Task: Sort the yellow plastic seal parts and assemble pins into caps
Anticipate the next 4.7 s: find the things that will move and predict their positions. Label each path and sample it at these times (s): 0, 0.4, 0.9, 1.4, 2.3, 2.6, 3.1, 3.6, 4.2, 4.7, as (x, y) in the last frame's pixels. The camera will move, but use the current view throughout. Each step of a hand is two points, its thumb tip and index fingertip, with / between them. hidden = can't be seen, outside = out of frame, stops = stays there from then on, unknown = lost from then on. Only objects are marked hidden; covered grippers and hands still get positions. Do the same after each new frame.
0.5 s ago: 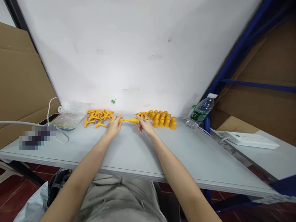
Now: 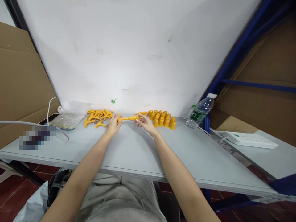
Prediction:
yellow T-handle pin with cap: (129, 118) (128, 120) (129, 120) (129, 120) (128, 119) (128, 119) (126, 120) (137, 113) (136, 114) (134, 117)
right hand: (135, 120)/(135, 116) (135, 121)/(135, 118) (135, 120)/(136, 120) (136, 116)/(137, 124) (135, 116)/(135, 120) (135, 115)/(135, 120) (130, 117)/(130, 118) (134, 119)/(131, 117) (131, 121)/(130, 115) (153, 121)/(153, 116)

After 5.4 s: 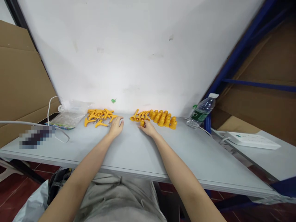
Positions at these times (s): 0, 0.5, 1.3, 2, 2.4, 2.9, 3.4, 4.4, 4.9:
yellow plastic cap: (142, 123) (142, 124) (143, 124) (142, 124) (142, 124) (142, 124) (141, 123) (138, 122) (134, 122)
yellow T-handle spiral pin: hidden hidden hidden hidden (100, 117) (103, 98) (118, 116) (122, 122) (123, 122)
left hand: (122, 121)/(124, 119) (122, 123)/(124, 122) (97, 125)/(103, 122) (99, 122)/(102, 121) (100, 126)/(103, 124) (104, 106)/(108, 103) (116, 118)/(116, 116) (119, 123)/(120, 119) (119, 123)/(120, 119)

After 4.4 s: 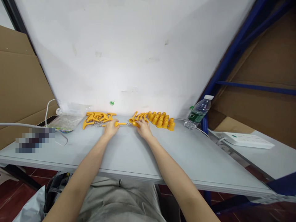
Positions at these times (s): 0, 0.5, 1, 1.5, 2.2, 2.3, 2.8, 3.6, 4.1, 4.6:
yellow plastic cap: (136, 124) (132, 124) (133, 124) (133, 123) (133, 123) (133, 122) (131, 121) (130, 121) (130, 121) (131, 116)
yellow T-handle spiral pin: (120, 125) (121, 124) (122, 125) (122, 122) (122, 123) (122, 122) (121, 122) (121, 122) (121, 122) (127, 111)
left hand: (117, 125)/(118, 121) (118, 125)/(119, 121) (119, 126)/(121, 122) (119, 124)/(121, 120) (119, 124)/(121, 119) (119, 124)/(121, 119) (121, 124)/(120, 120) (121, 124)/(120, 120) (122, 124)/(121, 119) (121, 124)/(120, 115)
right hand: (138, 127)/(133, 122) (133, 126)/(132, 119) (135, 119)/(134, 125) (138, 116)/(136, 128) (136, 115)/(137, 126) (137, 114)/(135, 126) (134, 121)/(133, 117) (133, 120)/(132, 118) (134, 118)/(132, 120) (130, 118)/(129, 114)

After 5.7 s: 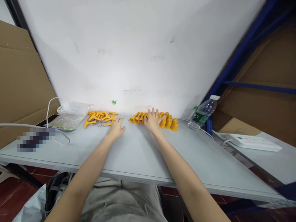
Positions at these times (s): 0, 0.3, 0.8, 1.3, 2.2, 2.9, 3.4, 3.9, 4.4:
yellow plastic cap: (162, 125) (162, 123) (145, 123) (140, 125) (137, 124) (134, 123) (132, 124) (133, 122) (136, 120)
yellow T-handle spiral pin: (108, 124) (108, 124) (108, 124) (112, 123) (118, 122) (118, 121) (119, 120) (122, 121) (124, 121)
right hand: (146, 119)/(148, 110) (159, 124)/(159, 119) (145, 125)/(142, 121) (141, 124)/(141, 118) (138, 127)/(137, 123) (134, 126)/(132, 122) (132, 126)/(131, 122) (133, 124)/(132, 121) (135, 122)/(136, 116)

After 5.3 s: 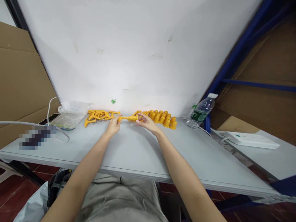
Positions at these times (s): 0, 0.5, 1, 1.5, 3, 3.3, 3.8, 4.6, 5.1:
yellow plastic cap: (133, 118) (135, 119) (133, 118) (134, 118) hidden hidden (126, 117) stops
yellow T-handle spiral pin: (123, 118) (124, 118) (123, 118) (124, 119) (134, 112) (134, 112) stops
right hand: (136, 118)/(136, 117) (140, 112)/(137, 122) (136, 119)/(135, 114) (136, 118)/(136, 115) (129, 117)/(126, 115) (127, 117)/(125, 114) (127, 119)/(125, 117) (148, 114)/(148, 109) (165, 123)/(166, 120)

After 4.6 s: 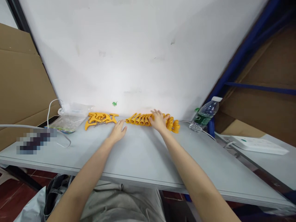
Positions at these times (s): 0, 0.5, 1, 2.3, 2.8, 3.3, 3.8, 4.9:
yellow plastic cap: (176, 128) (176, 127) (172, 128) (154, 127) (153, 127) (150, 129) (135, 128) (133, 126)
yellow T-handle spiral pin: hidden hidden hidden (110, 121) (112, 125) (114, 125) (118, 121) (118, 122)
left hand: (125, 126)/(127, 121) (125, 128)/(127, 123) (125, 128)/(128, 123) (98, 124)/(102, 121) (102, 124)/(102, 125) (112, 126)/(112, 125) (120, 118)/(117, 120) (125, 123)/(121, 123)
right hand: (150, 117)/(149, 112) (167, 126)/(168, 123) (171, 130)/(170, 127) (149, 131)/(150, 128) (149, 131)/(150, 129) (146, 132)/(149, 131) (136, 130)/(132, 127) (135, 129)/(131, 124)

